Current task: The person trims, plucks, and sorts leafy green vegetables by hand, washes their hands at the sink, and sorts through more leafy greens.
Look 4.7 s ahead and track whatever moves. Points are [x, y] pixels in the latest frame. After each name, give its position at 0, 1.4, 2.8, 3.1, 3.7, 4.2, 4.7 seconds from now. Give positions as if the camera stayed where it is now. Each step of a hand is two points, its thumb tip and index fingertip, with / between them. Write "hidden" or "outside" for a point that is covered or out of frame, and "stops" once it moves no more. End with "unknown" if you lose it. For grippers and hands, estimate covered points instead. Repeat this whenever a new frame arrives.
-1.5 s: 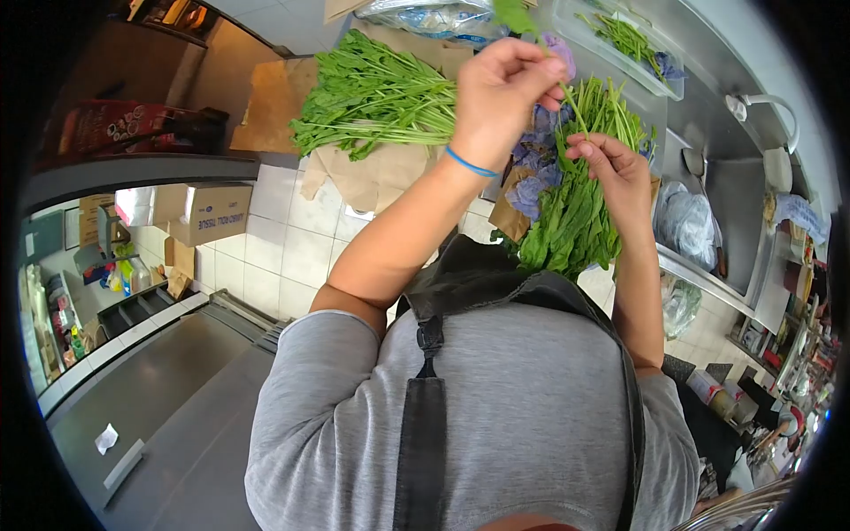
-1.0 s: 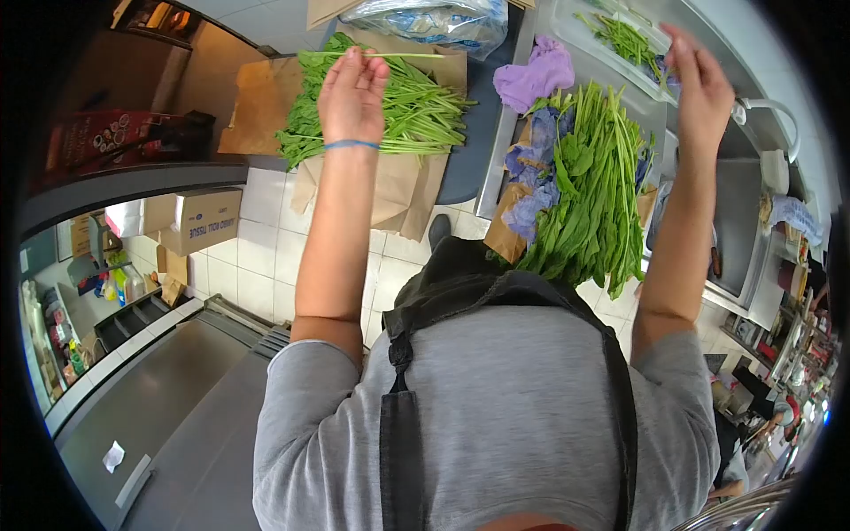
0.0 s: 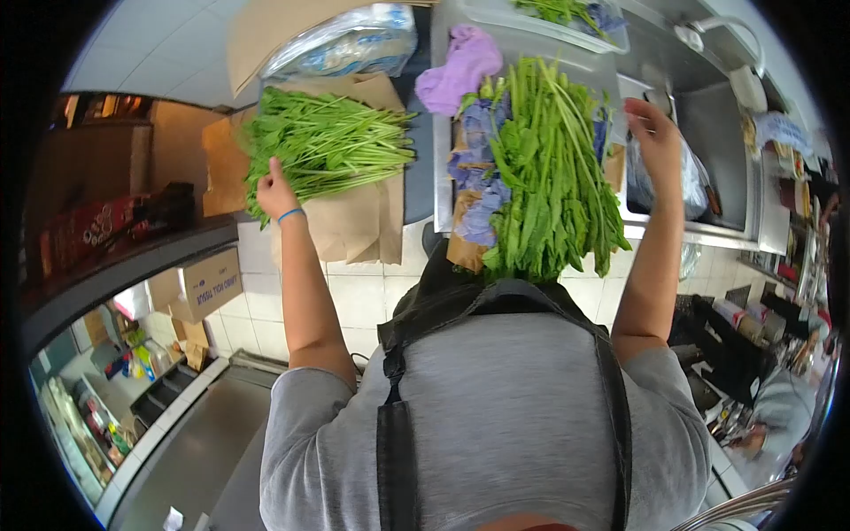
small bunch of leafy greens: hidden [700, 172] [193, 350] [209, 220] hidden hidden hidden
leafy green stalk: hidden hidden hidden hidden [584, 127] [610, 140] [638, 137]
left hand: [274, 159]/[279, 179] [726, 73]/[713, 70] unknown
right hand: [626, 115]/[625, 100] [712, 195]/[700, 160] outside [585, 115]/[584, 107] [591, 147]/[593, 142] [605, 190]/[609, 179] [652, 129]/[655, 107]

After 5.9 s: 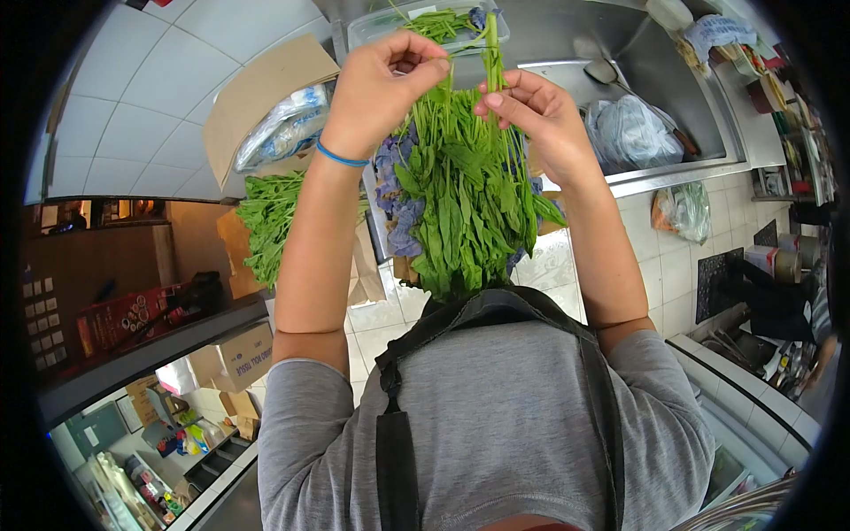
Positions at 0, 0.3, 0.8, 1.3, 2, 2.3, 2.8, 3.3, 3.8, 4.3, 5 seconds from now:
leafy green stalk: [495, 90] [489, 94] [488, 98] [494, 101] [551, 99] [541, 92] [544, 99] [548, 113] [538, 121] [537, 123] [532, 116]
left hand: [444, 69]/[443, 59] [471, 74]/[464, 58] [454, 69]/[458, 65] [450, 72]/[458, 73] [450, 16]/[449, 8] [519, 79]/[515, 69] [510, 72]/[505, 68] [523, 87]/[522, 68] [509, 94]/[512, 85] [505, 95]/[502, 80] [507, 89]/[480, 72]
right hand: [489, 101]/[483, 89] [478, 106]/[481, 96] [485, 96]/[482, 90] [489, 103]/[486, 96] [549, 94]/[539, 89] [531, 93]/[528, 87] [536, 98]/[534, 91] [532, 114]/[533, 84] [521, 127]/[521, 84] [530, 124]/[521, 92] [532, 123]/[526, 85]

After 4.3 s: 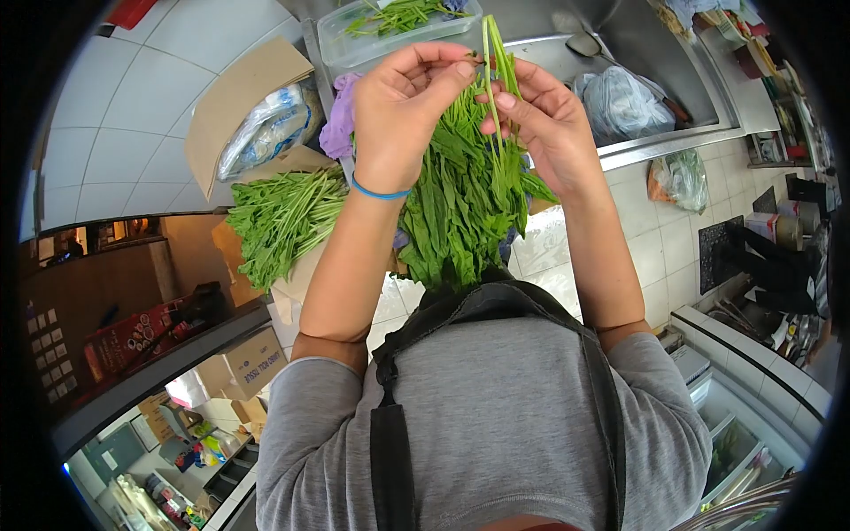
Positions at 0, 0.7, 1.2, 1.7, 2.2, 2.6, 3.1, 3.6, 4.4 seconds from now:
leafy green stalk: [505, 93] [499, 86] [507, 83] [609, 88] [656, 102] [551, 81] [236, 210] [264, 259] hidden
left hand: [470, 69]/[465, 54] [471, 63]/[441, 48] [471, 54]/[440, 32] [396, 36]/[394, 28] [387, 30]/[386, 28] [277, 98]/[265, 115] [223, 345]/[231, 365] [242, 327]/[242, 343] [283, 304]/[283, 319]
right hand: [501, 96]/[489, 65] [502, 95]/[494, 57] [526, 104]/[481, 57] [607, 101]/[598, 67] [663, 88]/[657, 69] [604, 51]/[593, 43] [243, 160]/[236, 159] [305, 238]/[303, 226] [330, 202]/[324, 200]

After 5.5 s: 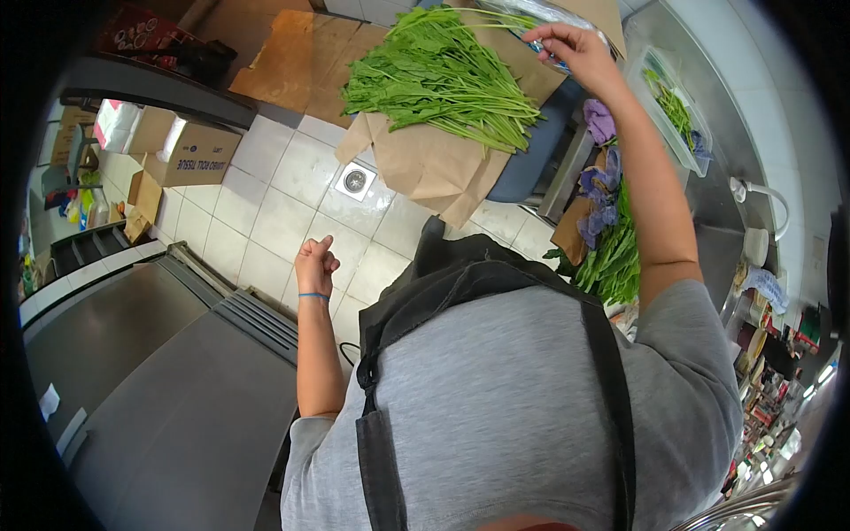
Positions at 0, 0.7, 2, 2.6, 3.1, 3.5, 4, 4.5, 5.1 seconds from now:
small bunch of leafy greens: hidden hidden [692, 270] [708, 270] [624, 139] [499, 116] hidden hidden hidden
left hand: [329, 237]/[315, 254] [372, 206]/[356, 209] [704, 226]/[700, 231] [703, 226]/[697, 233] [433, 345]/[429, 378] [386, 348]/[387, 374] [530, 218]/[519, 243] [744, 245]/[747, 233] [737, 230]/[738, 230]
right hand: [547, 46]/[529, 42] [575, 163]/[573, 142] [696, 268]/[697, 253] [736, 266]/[733, 251] [635, 136]/[630, 110] [523, 113]/[502, 101] [732, 217]/[729, 203] [741, 207]/[732, 200] [736, 182]/[730, 182]

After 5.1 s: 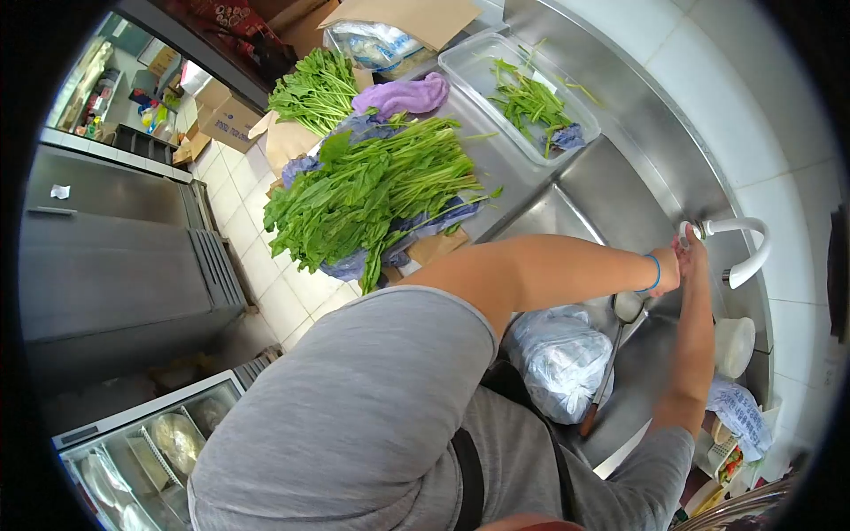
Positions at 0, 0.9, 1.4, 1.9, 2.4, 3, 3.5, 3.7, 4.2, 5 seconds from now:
thin green stem piece: hidden hidden hidden hidden hidden hidden hidden hidden [321, 85] [500, 48]
left hand: [668, 286]/[671, 289] [685, 297]/[689, 295] [677, 285]/[676, 286] [617, 297]/[620, 293] [512, 322]/[513, 316] [227, 243]/[231, 240] [300, 90]/[301, 86] [324, 85]/[325, 81] [323, 83]/[324, 82] [476, 70]/[495, 60]
right hand: [689, 225]/[682, 229] [697, 248]/[680, 232] [689, 250]/[673, 246] [698, 259]/[688, 255] [699, 242]/[684, 225] [587, 345]/[593, 343] [470, 323]/[484, 318] [477, 326]/[488, 322] [478, 334]/[483, 326] [480, 337]/[485, 330]

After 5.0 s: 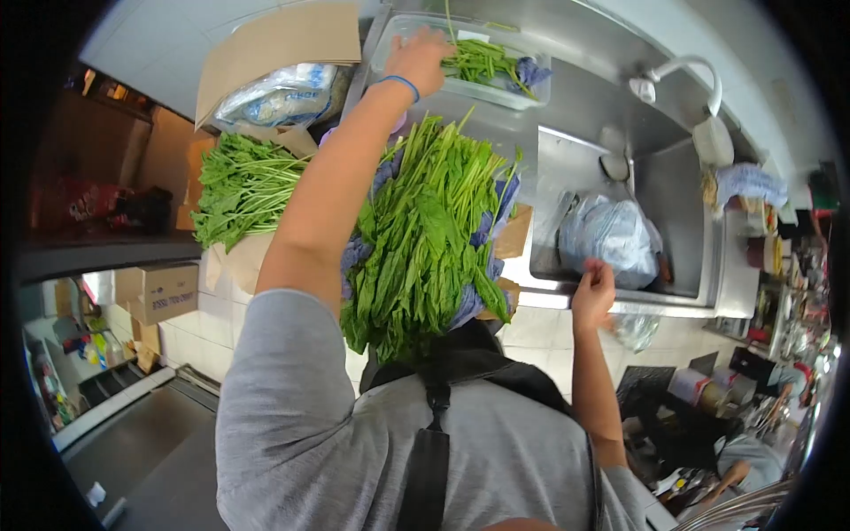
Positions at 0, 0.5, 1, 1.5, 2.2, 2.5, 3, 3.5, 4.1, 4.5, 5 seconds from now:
large bunch of leafy greens: [422, 232] [422, 232] [422, 232] [428, 228] [433, 230] [443, 228] [419, 237] stops
leafy green stalk: hidden hidden hidden hidden hidden hidden [515, 193] [542, 163] [425, 125] [347, 161] [226, 158]
left hand: [435, 56]/[451, 38] [433, 151]/[434, 141] [481, 190]/[478, 168] [489, 194]/[471, 166] [471, 166]/[457, 143] [489, 161]/[480, 133] [431, 183]/[417, 173] [522, 190]/[500, 175] [387, 105]/[400, 89] [319, 148]/[332, 119] [224, 189]/[219, 160]
right hand: [592, 272]/[591, 264] [593, 273]/[591, 264] [592, 272]/[590, 265] [585, 276]/[582, 269] [535, 238]/[529, 221] [513, 178]/[506, 145] [544, 148]/[536, 146] [575, 146]/[564, 140] [530, 60]/[532, 42] [552, 128]/[549, 96] [656, 229]/[660, 208]

